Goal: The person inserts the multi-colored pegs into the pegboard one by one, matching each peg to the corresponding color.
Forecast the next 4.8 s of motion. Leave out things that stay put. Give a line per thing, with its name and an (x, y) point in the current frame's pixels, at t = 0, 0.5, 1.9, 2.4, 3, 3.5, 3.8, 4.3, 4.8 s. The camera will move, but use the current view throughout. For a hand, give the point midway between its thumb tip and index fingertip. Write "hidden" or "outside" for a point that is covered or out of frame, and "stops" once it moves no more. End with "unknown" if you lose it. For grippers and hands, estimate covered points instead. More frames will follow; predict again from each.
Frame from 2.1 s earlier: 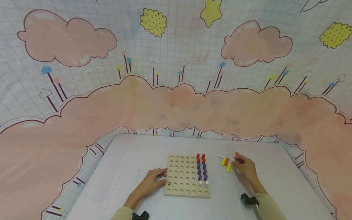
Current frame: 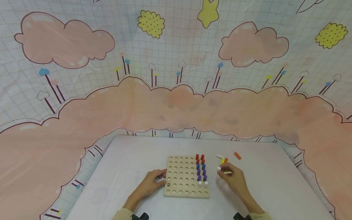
white peg: (219, 169) (217, 171) (206, 182) (203, 187) (201, 189) stops
right hand: (215, 169) (212, 172) (201, 182) (198, 187) (196, 190) (196, 190) (196, 190) (206, 178) (216, 166)

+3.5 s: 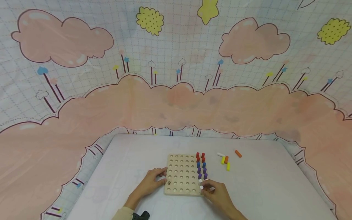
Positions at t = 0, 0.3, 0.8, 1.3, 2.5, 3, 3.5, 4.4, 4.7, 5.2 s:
right hand: (197, 188) (197, 188) (207, 176) (216, 164) (221, 152) (218, 152) (216, 154) (219, 150) (219, 151) (218, 154)

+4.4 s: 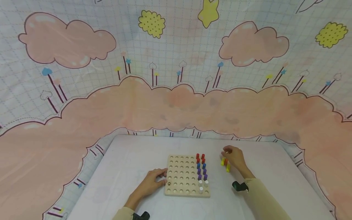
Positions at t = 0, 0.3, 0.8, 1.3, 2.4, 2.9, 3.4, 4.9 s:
white peg: (223, 152) (223, 152) (221, 155) (220, 160) (216, 174) (213, 179) (211, 184) (208, 190)
right hand: (219, 151) (219, 152) (218, 155) (216, 161) (211, 175) (209, 180) (206, 185) (203, 190)

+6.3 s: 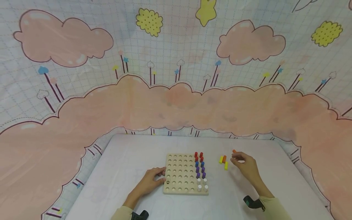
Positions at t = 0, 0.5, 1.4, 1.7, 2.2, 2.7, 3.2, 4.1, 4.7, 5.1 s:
right hand: (228, 157) (233, 151) (234, 152) (234, 153) (234, 154) (234, 155) (233, 154) (234, 155) (236, 154) (231, 152)

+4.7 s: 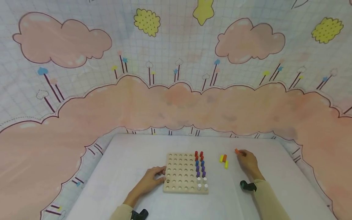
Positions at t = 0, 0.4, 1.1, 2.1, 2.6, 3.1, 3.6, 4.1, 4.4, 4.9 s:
orange peg: (237, 152) (234, 149) (227, 144) (219, 144) (215, 143) (210, 144) (205, 145) (199, 146) (196, 146) (190, 149)
right hand: (236, 153) (231, 151) (223, 145) (214, 143) (210, 143) (206, 144) (201, 146) (194, 147) (192, 146) (186, 149)

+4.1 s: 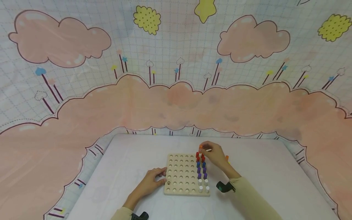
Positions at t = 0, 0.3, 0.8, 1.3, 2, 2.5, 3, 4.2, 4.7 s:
orange peg: (201, 147) (198, 147) (191, 150) (188, 153) stops
right hand: (196, 148) (193, 147) (187, 150) (185, 154) (184, 152) (184, 153) (184, 155) (195, 147) (207, 145)

